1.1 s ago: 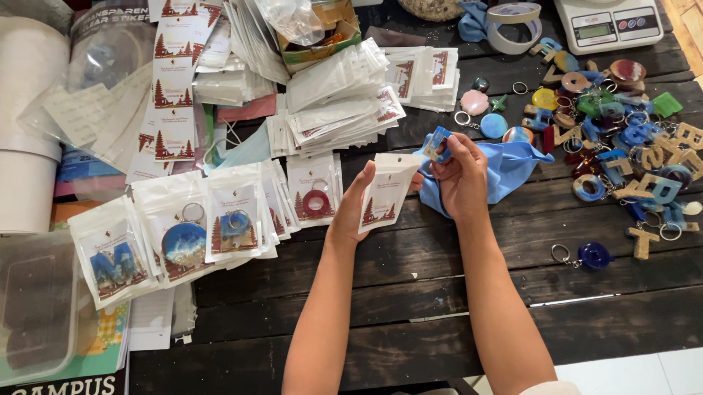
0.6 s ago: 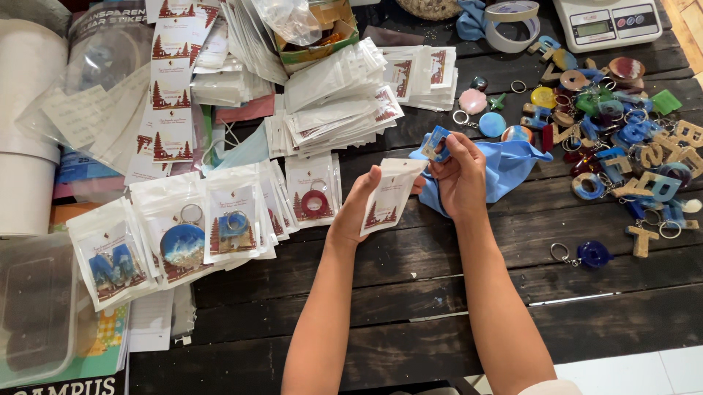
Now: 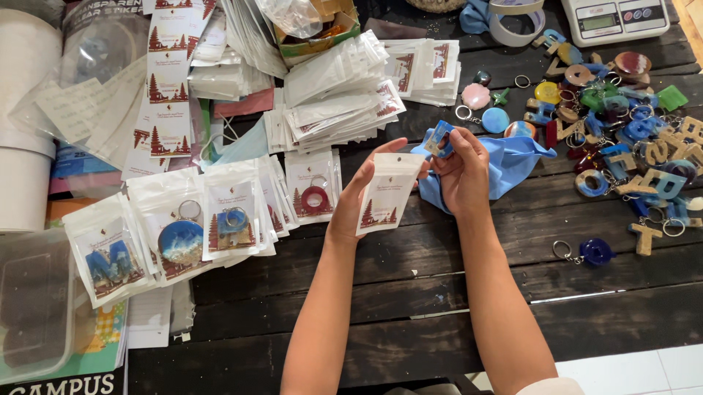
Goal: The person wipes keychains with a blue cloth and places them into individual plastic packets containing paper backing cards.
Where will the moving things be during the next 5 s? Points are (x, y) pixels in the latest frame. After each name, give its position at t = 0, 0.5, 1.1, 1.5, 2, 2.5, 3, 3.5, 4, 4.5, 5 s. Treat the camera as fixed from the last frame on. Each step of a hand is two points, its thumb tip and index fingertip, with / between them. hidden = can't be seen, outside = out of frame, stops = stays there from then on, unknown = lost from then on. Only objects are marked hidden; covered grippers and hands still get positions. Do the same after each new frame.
clear plastic packet with printed backing card: (388, 193) (390, 192) (392, 196) (389, 198) (389, 205) (390, 209) (386, 205) (386, 207) (387, 210) (388, 213) (381, 218)
blue resin letter D keychain: (438, 139) (438, 138) (420, 144) (409, 164) (408, 186) (404, 194) (394, 200) (390, 207) (388, 216) (388, 221) (383, 227)
left hand: (369, 162)/(406, 136) (377, 170)/(393, 140) (383, 166)/(397, 146) (380, 166)/(395, 150) (391, 168)/(402, 153) (399, 168)/(413, 167) (388, 164)/(402, 164) (385, 161)/(405, 159) (389, 159)/(405, 159) (395, 161)/(409, 164) (388, 170)/(400, 175)
right hand: (456, 132)/(447, 134) (456, 133)/(445, 132) (431, 145)/(429, 143) (419, 158)/(415, 154) (418, 182)/(410, 175) (413, 190)/(413, 188) (414, 163)/(402, 185) (410, 161)/(397, 193) (409, 167)/(401, 202) (409, 171)/(393, 205) (403, 199)/(395, 211)

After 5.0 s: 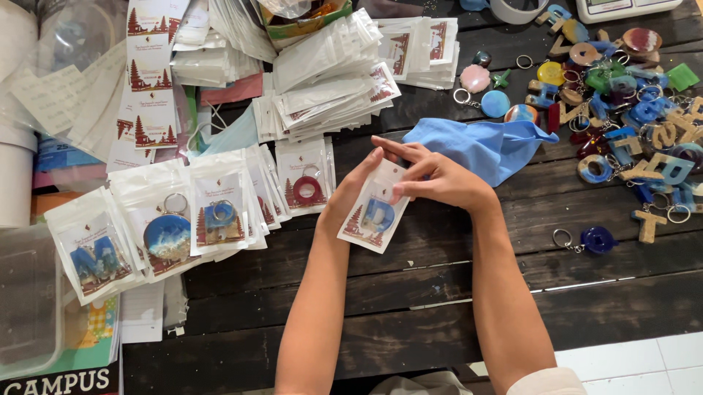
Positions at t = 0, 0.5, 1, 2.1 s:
clear plastic packet with printed backing card: (375, 206) (387, 149) (344, 153) (337, 162)
blue resin letter D keychain: (377, 216) (383, 155) (330, 151) (319, 153)
left hand: (381, 156)/(394, 161) (398, 175)/(396, 145) (275, 152)/(329, 117) (268, 154)/(331, 127)
right hand: (396, 187)/(389, 199) (421, 131)/(405, 147) (377, 159)/(353, 154) (355, 187)/(334, 174)

